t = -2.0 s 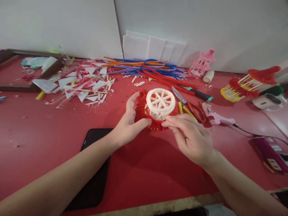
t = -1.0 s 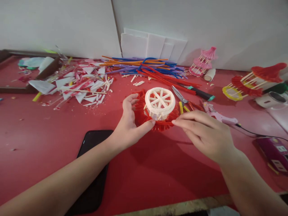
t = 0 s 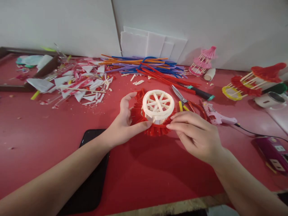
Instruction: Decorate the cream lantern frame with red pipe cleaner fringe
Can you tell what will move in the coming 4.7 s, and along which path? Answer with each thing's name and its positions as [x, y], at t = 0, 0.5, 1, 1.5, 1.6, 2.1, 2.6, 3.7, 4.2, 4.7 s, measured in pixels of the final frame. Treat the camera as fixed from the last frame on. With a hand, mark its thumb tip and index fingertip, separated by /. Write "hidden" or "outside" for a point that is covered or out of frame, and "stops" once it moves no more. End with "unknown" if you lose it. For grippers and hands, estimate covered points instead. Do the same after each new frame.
red pipe cleaner: [166, 126] [165, 124] [165, 123] [161, 125] [161, 126] [162, 123] [159, 125] [158, 124] [158, 123] [164, 127]
left hand: [153, 123]/[139, 96] [158, 133]/[138, 96] [158, 134]/[142, 99] [147, 132]/[159, 131] [146, 131]/[157, 130] [148, 127]/[151, 125] [146, 126]/[153, 126] stops
right hand: [179, 127]/[167, 129] [179, 125]/[165, 127] [177, 125]/[166, 127] [171, 131]/[162, 131] [171, 130]/[163, 130] [169, 127]/[165, 127] [168, 128]/[161, 127] [171, 126]/[159, 127] [169, 130]/[158, 128] [173, 136]/[166, 132]

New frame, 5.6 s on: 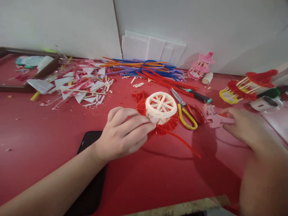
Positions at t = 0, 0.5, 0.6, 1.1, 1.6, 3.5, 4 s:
pink hot glue gun: [215, 119] [209, 130] [207, 135] [198, 132] [202, 131] [215, 121] [218, 123]

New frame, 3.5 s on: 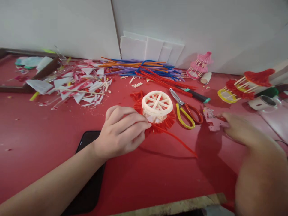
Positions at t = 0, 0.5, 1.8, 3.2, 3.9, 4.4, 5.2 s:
cream lantern frame with red fringe: [156, 110] [156, 111] [153, 113] [158, 116] stops
red pipe cleaner: [176, 138] [171, 136] [158, 128] [158, 132] stops
left hand: [144, 125]/[150, 126] [144, 126]/[149, 127] [142, 129]/[141, 136] [151, 140]/[149, 137] [152, 138]/[151, 137] [153, 142]/[148, 136] [153, 138]/[153, 132]
right hand: [223, 123]/[217, 118] [170, 137]/[169, 136] [170, 131]/[161, 133] [174, 134]/[161, 136] [173, 134]/[161, 136] [173, 133]/[162, 134] [172, 132]/[162, 134]

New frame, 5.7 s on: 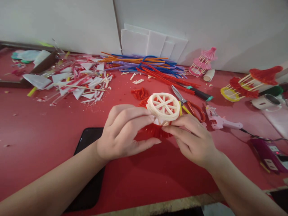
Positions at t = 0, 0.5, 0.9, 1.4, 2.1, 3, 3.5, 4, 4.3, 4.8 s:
red pipe cleaner: [161, 128] [160, 128] [161, 129] [162, 128] [166, 131] [166, 132] [165, 132] [163, 137] [165, 130] [162, 130]
left hand: [160, 142]/[153, 121] [152, 130]/[160, 119] [152, 133]/[154, 132] [157, 138]/[156, 131] [156, 138]/[157, 133] [156, 139]/[157, 131] [156, 142]/[158, 131] [156, 144]/[158, 130] [149, 128]/[145, 92] [153, 131]/[143, 102]
right hand: [173, 130]/[164, 130] [171, 132]/[161, 133] [171, 133]/[163, 133] [171, 134]/[162, 134] [172, 134]/[168, 136] [171, 132]/[167, 134] [171, 134]/[166, 136] [165, 138]/[164, 139] [169, 132]/[165, 131] [167, 131]/[164, 130]

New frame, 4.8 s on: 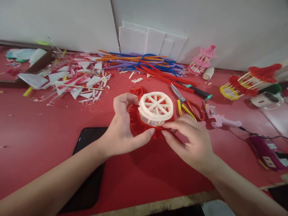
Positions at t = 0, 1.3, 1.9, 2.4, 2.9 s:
red pipe cleaner: [162, 129] [157, 152] [171, 154] [170, 153] [169, 151]
pink hot glue gun: [217, 119] [217, 119] [215, 117] [233, 100] [202, 130]
right hand: [166, 130]/[163, 129] [158, 154]/[157, 152] [218, 115]/[227, 100] [229, 110]/[232, 101] [193, 132]/[192, 132]

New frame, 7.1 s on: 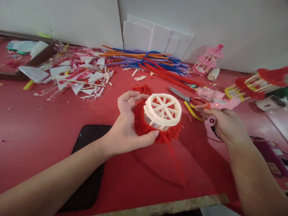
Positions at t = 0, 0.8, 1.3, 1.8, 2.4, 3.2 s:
red pipe cleaner: [174, 155] [175, 155] [174, 146] [173, 133] [174, 134] [170, 129]
pink hot glue gun: [216, 101] [192, 119] stops
left hand: [158, 136]/[150, 101] [158, 137]/[152, 101] [158, 137]/[150, 99] [157, 137]/[149, 100] [160, 154]/[147, 100] [155, 143]/[148, 100]
right hand: [203, 110]/[202, 110] [182, 140]/[185, 135] [176, 149]/[175, 147] [180, 135]/[175, 137] [178, 138]/[173, 138] [176, 136]/[170, 135]

